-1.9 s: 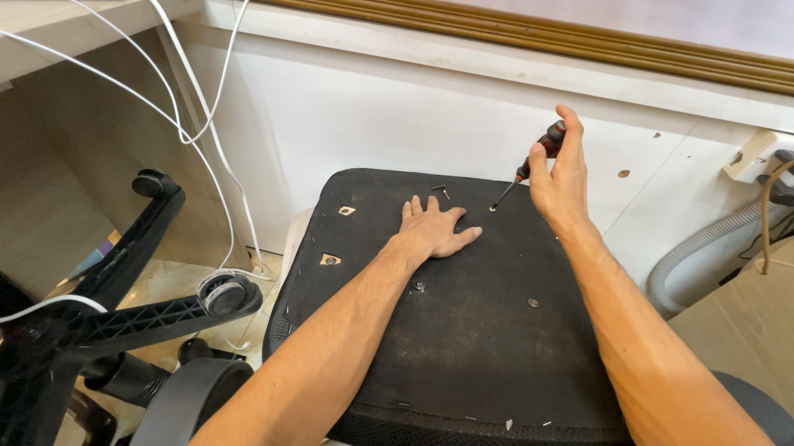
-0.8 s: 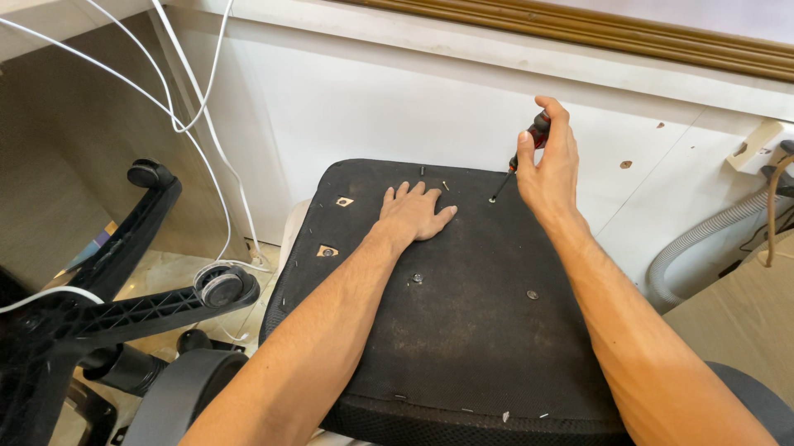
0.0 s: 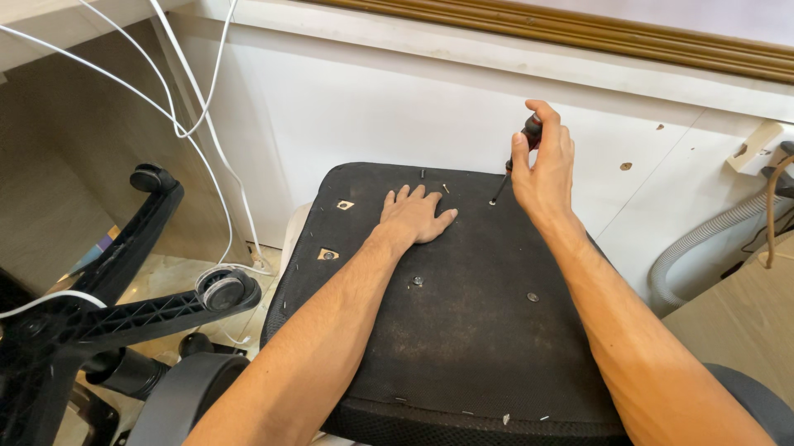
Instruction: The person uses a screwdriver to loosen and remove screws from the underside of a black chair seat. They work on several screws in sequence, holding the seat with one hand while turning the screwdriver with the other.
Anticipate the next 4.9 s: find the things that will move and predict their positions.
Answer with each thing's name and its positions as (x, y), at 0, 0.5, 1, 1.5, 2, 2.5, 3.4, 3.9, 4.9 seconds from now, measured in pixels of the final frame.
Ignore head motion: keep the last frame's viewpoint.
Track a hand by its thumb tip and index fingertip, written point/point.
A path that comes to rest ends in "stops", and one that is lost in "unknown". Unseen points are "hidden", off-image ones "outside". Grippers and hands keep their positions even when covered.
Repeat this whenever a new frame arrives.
right hand: (517, 138)/(530, 104) (531, 134)/(548, 93) (536, 142)/(546, 101) (521, 140)/(536, 106) (537, 137)/(563, 103) (538, 135)/(549, 92) (532, 134)/(543, 95) (538, 140)/(548, 101) (532, 132)/(548, 96)

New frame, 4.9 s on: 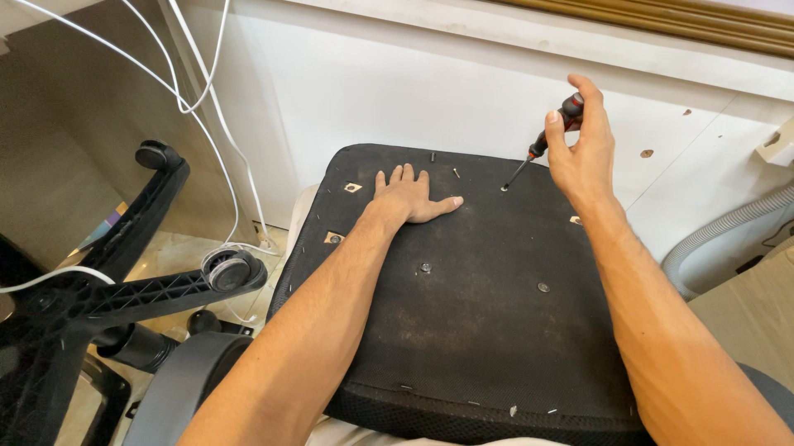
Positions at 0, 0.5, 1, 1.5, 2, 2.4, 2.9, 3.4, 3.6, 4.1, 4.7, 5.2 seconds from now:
right hand: (552, 113)/(572, 75) (556, 121)/(573, 78) (550, 125)/(566, 86) (554, 121)/(572, 86) (565, 116)/(577, 69) (558, 122)/(574, 80) (547, 123)/(566, 86) (546, 117)/(563, 86) (557, 119)/(571, 78) (554, 115)/(560, 110) (573, 116)/(575, 117) (567, 115)/(567, 109)

